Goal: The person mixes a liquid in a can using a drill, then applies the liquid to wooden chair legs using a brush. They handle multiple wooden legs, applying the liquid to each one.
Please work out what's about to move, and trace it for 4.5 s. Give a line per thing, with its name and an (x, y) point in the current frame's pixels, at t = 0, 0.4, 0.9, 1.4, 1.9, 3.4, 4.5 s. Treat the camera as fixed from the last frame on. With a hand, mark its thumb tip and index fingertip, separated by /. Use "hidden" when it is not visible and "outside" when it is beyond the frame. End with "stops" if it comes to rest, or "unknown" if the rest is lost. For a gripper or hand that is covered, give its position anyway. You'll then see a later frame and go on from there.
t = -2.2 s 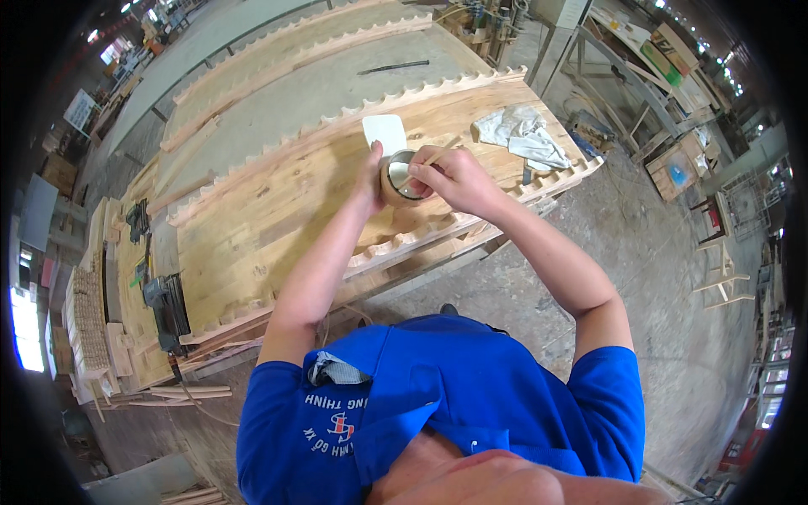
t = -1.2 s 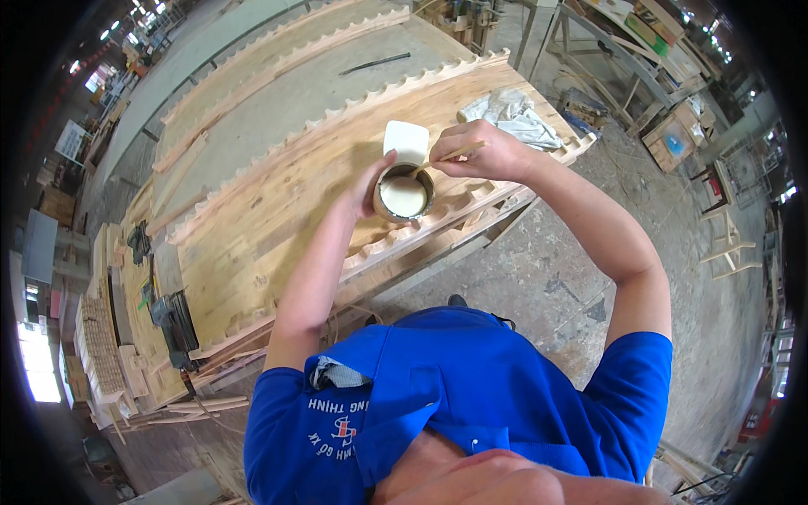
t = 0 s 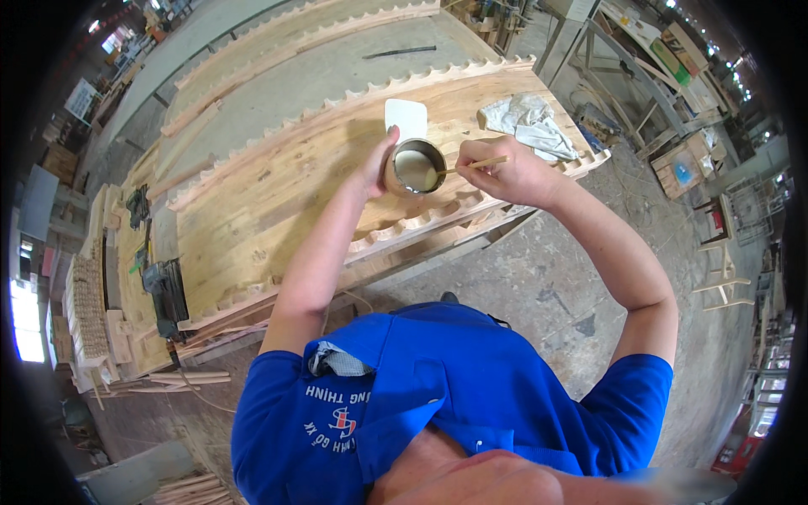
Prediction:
metal glue can with white tab: (415, 168) (407, 167) (415, 178) (414, 186) (410, 184) (414, 124) (414, 124)
thin wooden glue brush: (473, 165) (426, 148) (431, 133) (466, 145) (475, 153) hidden hidden
left hand: (398, 125)/(428, 147) (394, 126)/(425, 141) (408, 131)/(434, 158) (416, 137)/(442, 175) (416, 137)/(438, 172) (306, 412)/(305, 403) (490, 504)/(487, 500)
right hand: (465, 173)/(469, 168) (413, 170)/(417, 178) (424, 143)/(423, 142) (463, 158)/(457, 153) (501, 160)/(498, 161) (462, 151)/(445, 128) outside

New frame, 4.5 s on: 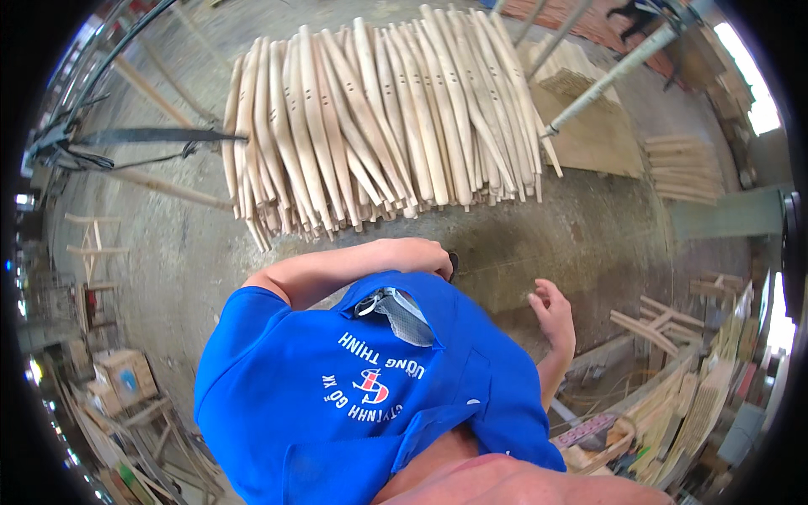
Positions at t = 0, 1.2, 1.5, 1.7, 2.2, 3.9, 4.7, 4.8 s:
pair of curved wooden chair legs: hidden hidden hidden (244, 114) (232, 110) outside outside outside
pair of curved wooden chair legs: hidden (333, 116) (333, 116) (348, 110) (340, 126) outside outside outside
left hand: (442, 286)/(440, 282) (368, 193)/(360, 193) (262, 191)/(240, 188) (277, 177)/(255, 179) (243, 159)/(249, 162) (585, 440)/(607, 440) (584, 459)/(606, 462) (588, 461)/(605, 459)
right hand: (532, 298)/(539, 283) (442, 195)/(433, 192) (349, 216)/(350, 202) (332, 205)/(344, 178) (319, 187)/(323, 184) outside (570, 474)/(567, 470) (568, 477)/(569, 470)

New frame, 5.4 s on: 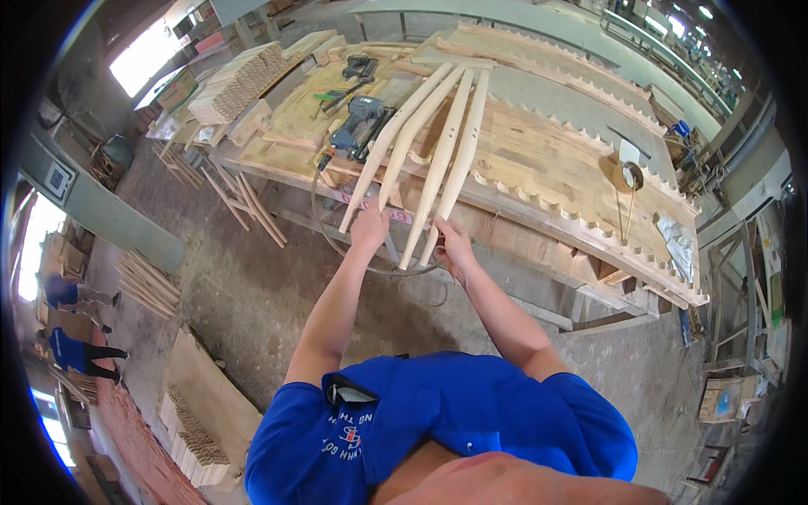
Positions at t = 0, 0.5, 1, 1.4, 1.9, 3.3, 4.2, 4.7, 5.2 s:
pair of curved wooden chair legs: (400, 134) (403, 141) (390, 138) (397, 137) (393, 144) (361, 159) stops
pair of curved wooden chair legs: (456, 145) (456, 151) (431, 149) (437, 149) (434, 155) (389, 181) stops
left hand: (385, 207)/(377, 199) (379, 226)/(365, 213) (376, 231)/(382, 240) (353, 208)/(345, 210) (358, 228)/(363, 233) outside unknown
right hand: (438, 217)/(434, 227) (424, 220)/(424, 229) (404, 234)/(408, 238) (394, 239)/(395, 240) (383, 236)/(374, 234) (436, 374)/(433, 374) (457, 447)/(452, 442) (458, 488)/(456, 484) outside

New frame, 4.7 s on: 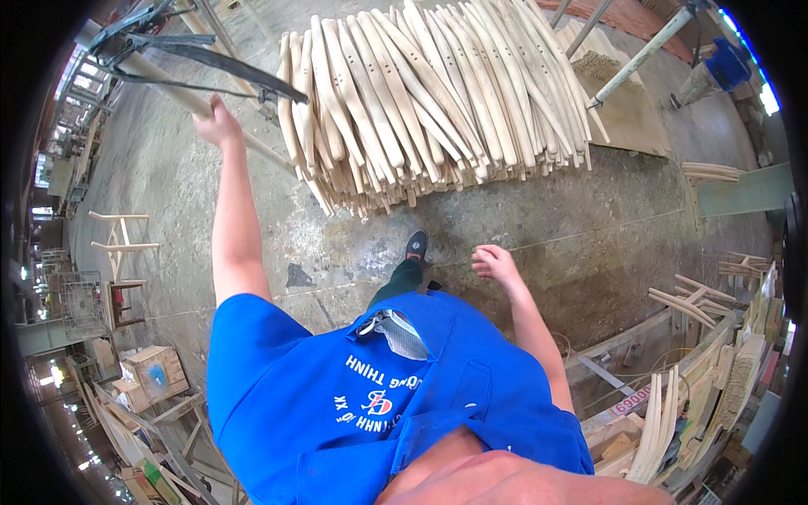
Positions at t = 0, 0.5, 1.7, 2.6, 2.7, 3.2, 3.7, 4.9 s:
pair of curved wooden chair legs: hidden (401, 98) (406, 81) (643, 299) (652, 327) (668, 413) (663, 490) outside
pair of curved wooden chair legs: hidden hidden (351, 98) (357, 100) (359, 95) (353, 86) (410, 128) (637, 483)
left hand: (219, 97)/(210, 105) (367, 192)/(372, 193) (405, 173)/(397, 175) (395, 138)/(396, 145) (389, 122)/(394, 128) (378, 91)/(391, 86) (371, 168)/(394, 164) (622, 430)/(625, 432)
right hand: (480, 249)/(476, 247) (431, 177)/(441, 170) (436, 138)/(423, 138) (561, 405)/(562, 376) (560, 421)/(564, 392) (574, 466)/(588, 441) (598, 499)/(618, 482) (580, 480)/(587, 476)

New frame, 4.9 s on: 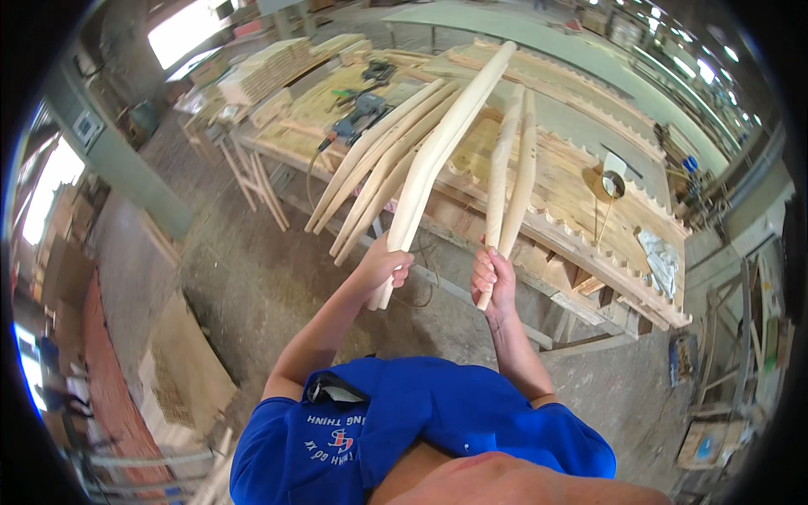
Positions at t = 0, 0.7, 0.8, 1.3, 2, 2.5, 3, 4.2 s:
pair of curved wooden chair legs: (511, 177) (499, 170) (494, 167) (497, 176) (488, 186) (485, 185) (493, 173) (493, 173)
pair of curved wooden chair legs: (436, 151) (462, 158) (454, 161) (456, 167) (451, 172) (446, 175) (458, 161) (458, 161)
left hand: (412, 260)/(410, 245) (418, 234)/(406, 203) (406, 216)/(403, 209) (401, 247)/(402, 256) (388, 252)/(391, 263) (379, 262)/(374, 252) (483, 226)/(487, 229) (600, 173)/(601, 181)
right hand: (493, 248)/(483, 236) (465, 228)/(458, 230) (465, 228)/(454, 230) (453, 244)/(448, 246) (436, 269)/(434, 265) (432, 270)/(426, 273) (601, 240)/(605, 234) (591, 227)/(591, 231)

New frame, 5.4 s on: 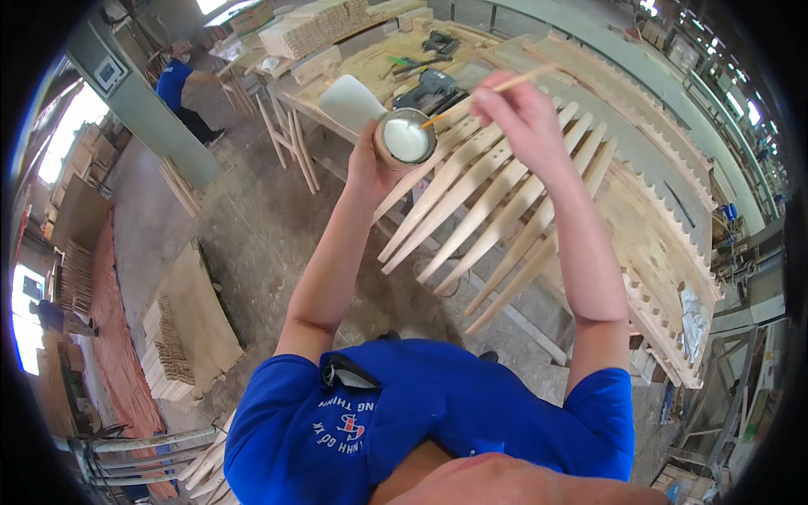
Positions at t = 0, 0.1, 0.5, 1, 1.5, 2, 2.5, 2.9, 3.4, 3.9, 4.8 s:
metal glue can with white tab: (405, 139) (376, 145) (344, 159) (345, 158) (374, 126) (402, 113) (412, 103) (417, 105) (389, 152) (383, 151) (337, 168)
thin wooden glue brush: (486, 96) (427, 97) (394, 108) (400, 121) (437, 103) (464, 110) (467, 110) (471, 114) (494, 94) (488, 93) (469, 94)
left hand: (377, 119)/(407, 115) (353, 129)/(383, 124) (332, 145)/(361, 135) (333, 144)/(361, 138) (360, 117)/(383, 113) (386, 106)/(413, 104) (397, 97)/(423, 92) (399, 98)/(424, 95) (399, 134)/(414, 143) (384, 140)/(401, 144) (331, 162)/(355, 160)
right hand: (484, 95)/(480, 93) (414, 104)/(421, 101) (367, 126)/(378, 124) (383, 120)/(391, 129) (432, 95)/(435, 100) (469, 103)/(467, 105) (476, 107)/(472, 113) (477, 109)/(473, 114) (491, 84)/(493, 91) (481, 84)/(487, 95) (462, 87)/(473, 91)

